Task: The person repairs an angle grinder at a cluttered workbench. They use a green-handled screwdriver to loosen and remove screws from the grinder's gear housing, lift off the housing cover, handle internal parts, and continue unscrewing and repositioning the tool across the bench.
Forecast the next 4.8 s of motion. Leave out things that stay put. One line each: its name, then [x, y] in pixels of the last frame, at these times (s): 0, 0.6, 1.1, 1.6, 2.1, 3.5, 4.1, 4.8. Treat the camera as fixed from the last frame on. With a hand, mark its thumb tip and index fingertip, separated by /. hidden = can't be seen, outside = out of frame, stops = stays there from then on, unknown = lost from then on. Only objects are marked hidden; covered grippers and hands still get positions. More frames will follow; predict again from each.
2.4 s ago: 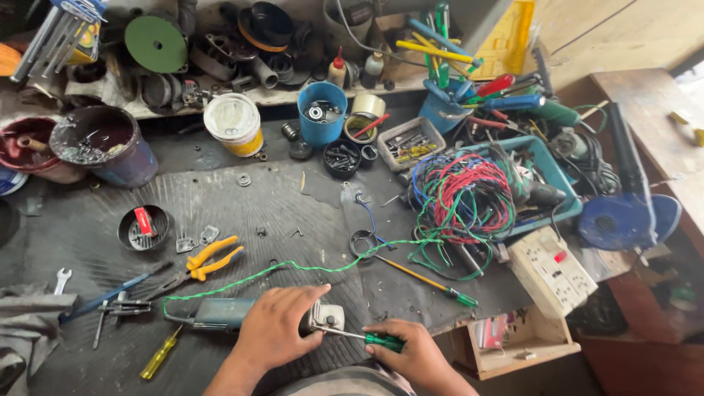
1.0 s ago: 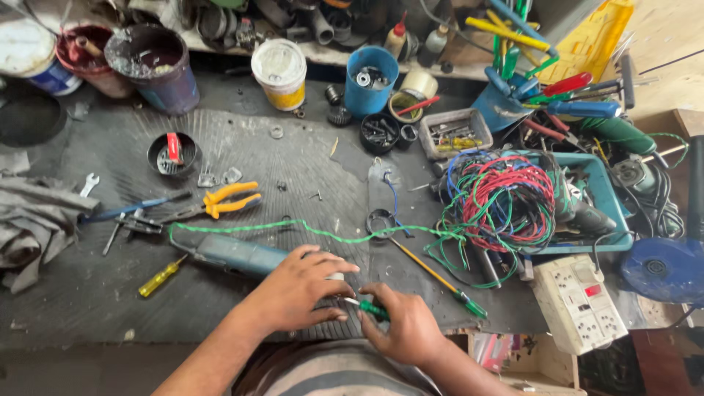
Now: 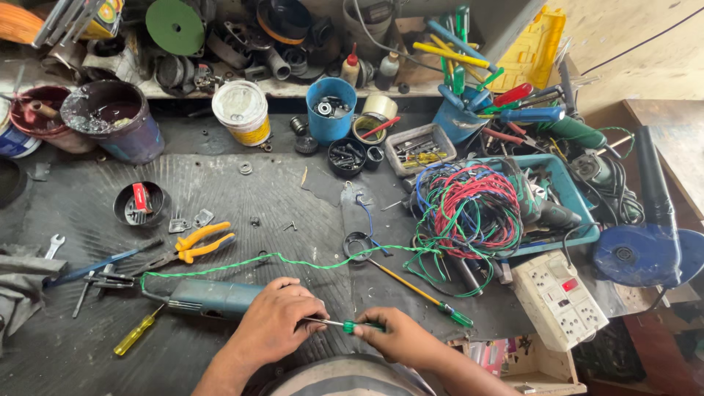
silver metal gear housing: [306, 312] [311, 313] [309, 314] [310, 314] [311, 316] [310, 315] [296, 305] [304, 331]
green-handled screwdriver: [348, 327] [345, 323] [347, 322] [348, 321] [343, 325] [369, 301] [380, 295] [380, 295]
left hand: [323, 330]/[320, 317] [329, 331]/[321, 320] [330, 333]/[319, 321] [331, 339]/[322, 317] [328, 334]/[322, 317] [301, 319]/[298, 313] [291, 243]/[285, 229] [253, 349]/[279, 293]
right hand: [355, 329]/[354, 331] [366, 338]/[368, 326] [369, 337]/[370, 327] [365, 334]/[370, 325] [341, 335]/[352, 330] [361, 310]/[369, 295] [287, 341]/[298, 277] [312, 304]/[296, 332]

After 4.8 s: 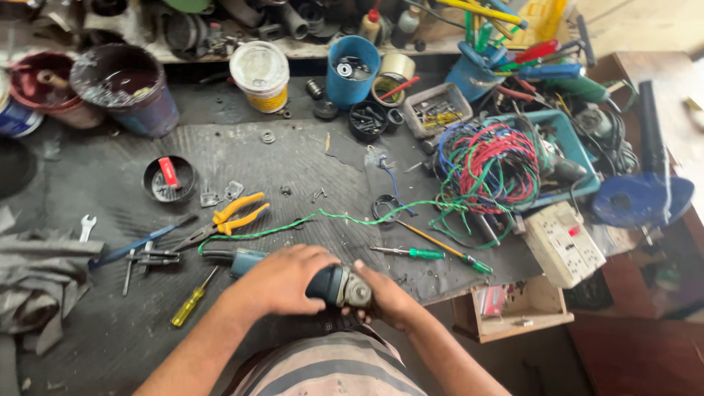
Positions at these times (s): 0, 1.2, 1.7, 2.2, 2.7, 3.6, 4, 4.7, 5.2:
blue angle grinder motor body: [288, 276] [287, 271] [297, 271] [333, 298] [310, 297] [316, 308] [326, 302] [298, 289] [287, 302]
silver metal gear housing: [355, 289] [365, 285] [371, 286] [371, 290] stops
twisted green wire: [319, 212] [319, 212] [319, 212] [347, 181] [335, 179] [333, 190] stops
left hand: [318, 309]/[335, 257] [324, 304]/[341, 260] [331, 303]/[347, 257] [333, 324]/[337, 262] [314, 325]/[310, 261] [307, 228]/[309, 219] [317, 231]/[313, 223] [256, 286]/[253, 245] [271, 313]/[259, 250]
right hand: [360, 265]/[344, 291] [363, 307]/[366, 269] [381, 309]/[387, 265] [382, 309]/[382, 268] [381, 316]/[377, 268] [299, 347]/[312, 288] [289, 338]/[337, 252] [275, 338]/[312, 238] [294, 329]/[285, 271]

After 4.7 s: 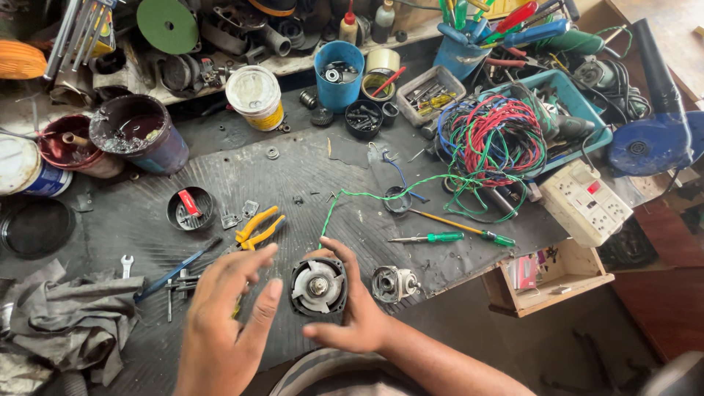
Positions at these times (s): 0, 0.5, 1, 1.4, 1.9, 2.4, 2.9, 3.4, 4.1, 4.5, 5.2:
blue angle grinder motor body: [319, 286] [314, 301] [310, 319] [313, 328] [306, 288] [318, 272] [325, 290] [338, 290] stops
silver metal gear housing: [393, 284] [393, 284] [393, 284] [393, 284] [393, 284] [394, 283] [407, 285] [406, 278] stops
twisted green wire: [340, 191] [340, 191] [340, 191] [340, 191] [340, 191] [341, 208] [341, 222] stops
left hand: [279, 288]/[270, 252] [299, 312]/[279, 258] [294, 323]/[290, 267] [296, 329]/[284, 264] [303, 339]/[276, 255] [317, 298]/[309, 238] [357, 302]/[374, 258] [382, 302]/[385, 252] [392, 305]/[382, 258] [395, 302]/[387, 255] [391, 258]/[380, 243]
right hand: [306, 334]/[325, 237] [320, 322]/[305, 273] [319, 327]/[297, 287] [327, 329]/[290, 298] [308, 290]/[303, 257] [399, 312]/[400, 251] [412, 301]/[407, 259] [412, 295]/[396, 252] [409, 297]/[402, 257] [410, 296]/[399, 257] [447, 250]/[444, 228]

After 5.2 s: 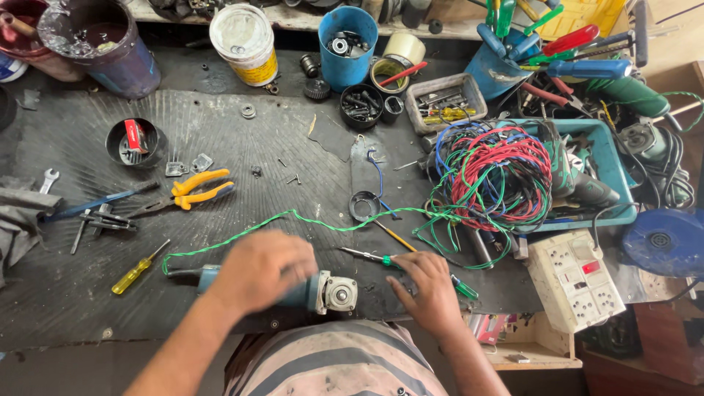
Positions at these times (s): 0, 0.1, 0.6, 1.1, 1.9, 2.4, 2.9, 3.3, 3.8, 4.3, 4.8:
green-handled screwdriver: [385, 260] [385, 260] [394, 273] [369, 333] [383, 324] [390, 326] [390, 323] [386, 322] [379, 314] [382, 315] [380, 307]
left hand: [312, 271]/[308, 250] [289, 209]/[282, 208] [292, 183]/[283, 179] [249, 303]/[259, 290] [316, 324]/[323, 319] [329, 327]/[337, 321] [325, 321]/[331, 321] [323, 318]/[330, 322] [365, 323]/[373, 310] [368, 315]/[372, 320] [364, 317]/[371, 312]
right hand: [388, 282]/[393, 257] [391, 282]/[395, 256] [398, 289]/[404, 273] [364, 353]/[373, 336] [395, 348]/[398, 334] [401, 350]/[404, 333] [398, 346]/[399, 330] [395, 343]/[395, 328] [389, 325]/[390, 331] [399, 340]/[398, 326] [398, 334]/[396, 317]

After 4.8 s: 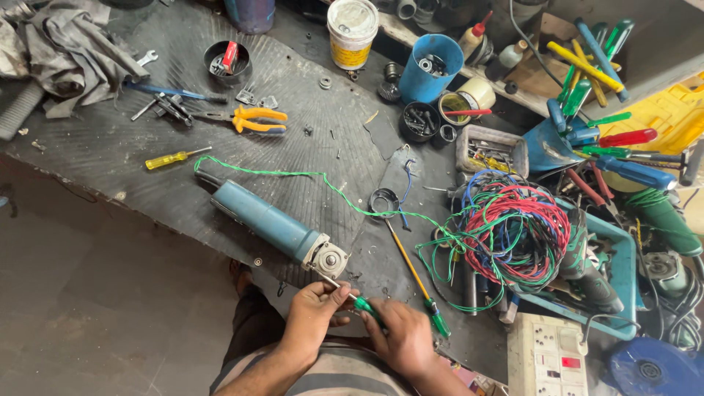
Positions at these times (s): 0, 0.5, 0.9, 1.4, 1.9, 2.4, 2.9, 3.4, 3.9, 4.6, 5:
left hand: [342, 288]/[349, 290] [321, 283]/[326, 293] [300, 273]/[311, 225] stops
right hand: [366, 316]/[371, 301] [361, 311]/[367, 301] [355, 311]/[359, 305] [351, 304]/[352, 315] [350, 299]/[351, 309] [348, 302]/[344, 314] [352, 309]/[362, 297] [346, 302]/[341, 311] [348, 301]/[343, 308] [346, 312]/[357, 301] [342, 311]/[348, 306]

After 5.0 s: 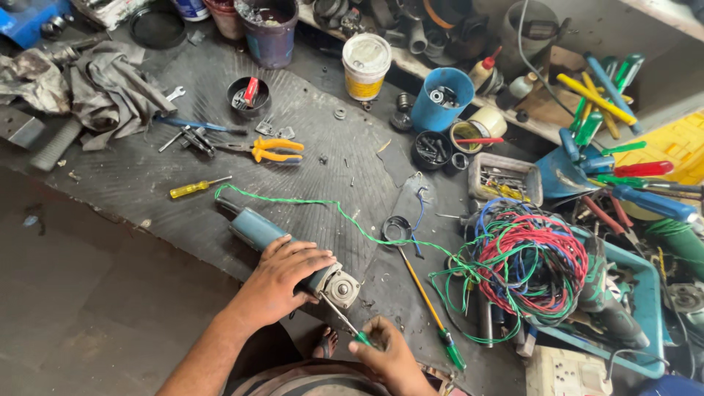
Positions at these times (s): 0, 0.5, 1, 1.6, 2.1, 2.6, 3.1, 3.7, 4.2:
blue angle grinder motor body: [279, 249] [277, 247] [272, 238] [273, 234] [276, 243] stops
silver metal gear housing: [340, 288] [336, 288] [328, 274] [333, 261] [336, 283] stops
green-handled screwdriver: [357, 334] [358, 334] [359, 317] [359, 320] [354, 324] [357, 325] stops
left hand: [313, 303]/[331, 258] [309, 302]/[325, 258] [296, 289]/[318, 243] [321, 281]/[339, 269] [343, 314]/[349, 313] [349, 302]/[352, 310] [342, 311]/[350, 310] [343, 309]/[348, 315] [347, 307]/[355, 315]
right hand: [356, 341]/[361, 336] [360, 330]/[361, 346] [358, 324]/[363, 316] [356, 334]/[366, 319] [355, 336]/[355, 322] [361, 341]/[372, 313] [375, 342]/[362, 342] [376, 337]/[359, 344] [378, 336]/[360, 345]

